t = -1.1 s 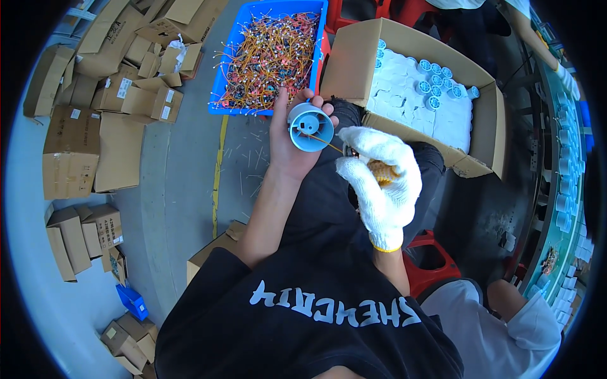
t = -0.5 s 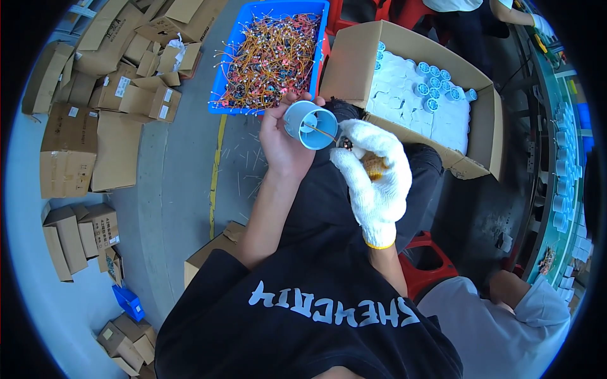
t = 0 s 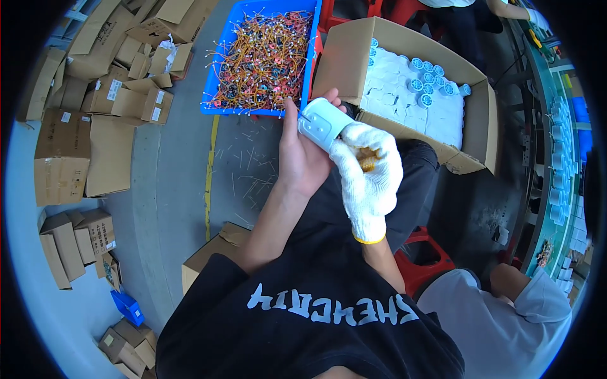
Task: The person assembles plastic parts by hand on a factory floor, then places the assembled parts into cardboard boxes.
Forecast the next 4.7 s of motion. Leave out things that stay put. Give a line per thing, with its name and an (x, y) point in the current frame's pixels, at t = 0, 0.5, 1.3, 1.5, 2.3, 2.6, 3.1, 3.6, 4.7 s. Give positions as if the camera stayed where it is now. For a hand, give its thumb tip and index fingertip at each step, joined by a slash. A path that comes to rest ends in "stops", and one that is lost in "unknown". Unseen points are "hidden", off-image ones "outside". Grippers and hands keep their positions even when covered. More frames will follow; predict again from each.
light blue plastic cup-shaped housing: (323, 123) (311, 129) (315, 122) (319, 125) (323, 131) (331, 137) (339, 130) (339, 129) (388, 147)
small electronic component with orange wire: hidden hidden (327, 127) (333, 126) (324, 131) (332, 118) (344, 96) (348, 92) hidden
left hand: (281, 102)/(327, 92) (292, 108)/(324, 100) (297, 98)/(331, 99) (297, 98)/(330, 100) (303, 103)/(338, 104) (307, 100)/(344, 103) (321, 106)/(322, 107) (348, 146)/(323, 113) (384, 156)/(384, 136)
right hand: (337, 147)/(352, 138) (332, 144)/(341, 137) (331, 138)/(348, 131) (332, 140)/(352, 133) (346, 147)/(368, 125) (331, 147)/(350, 109) (333, 141)/(346, 115) (338, 142)/(355, 115) (384, 158)/(401, 147)

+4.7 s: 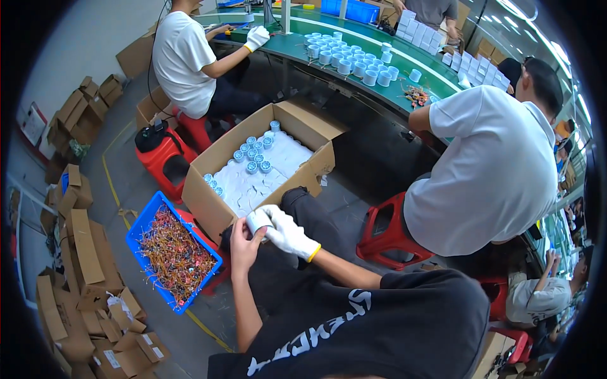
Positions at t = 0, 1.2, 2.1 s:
light blue plastic cup-shaped housing: (259, 222) (278, 190) (381, 82)
left hand: (261, 227)/(253, 220) (273, 202)/(261, 194) (241, 247)/(240, 247)
right hand: (263, 229)/(263, 213) (277, 193)/(284, 174) (375, 87)/(389, 81)

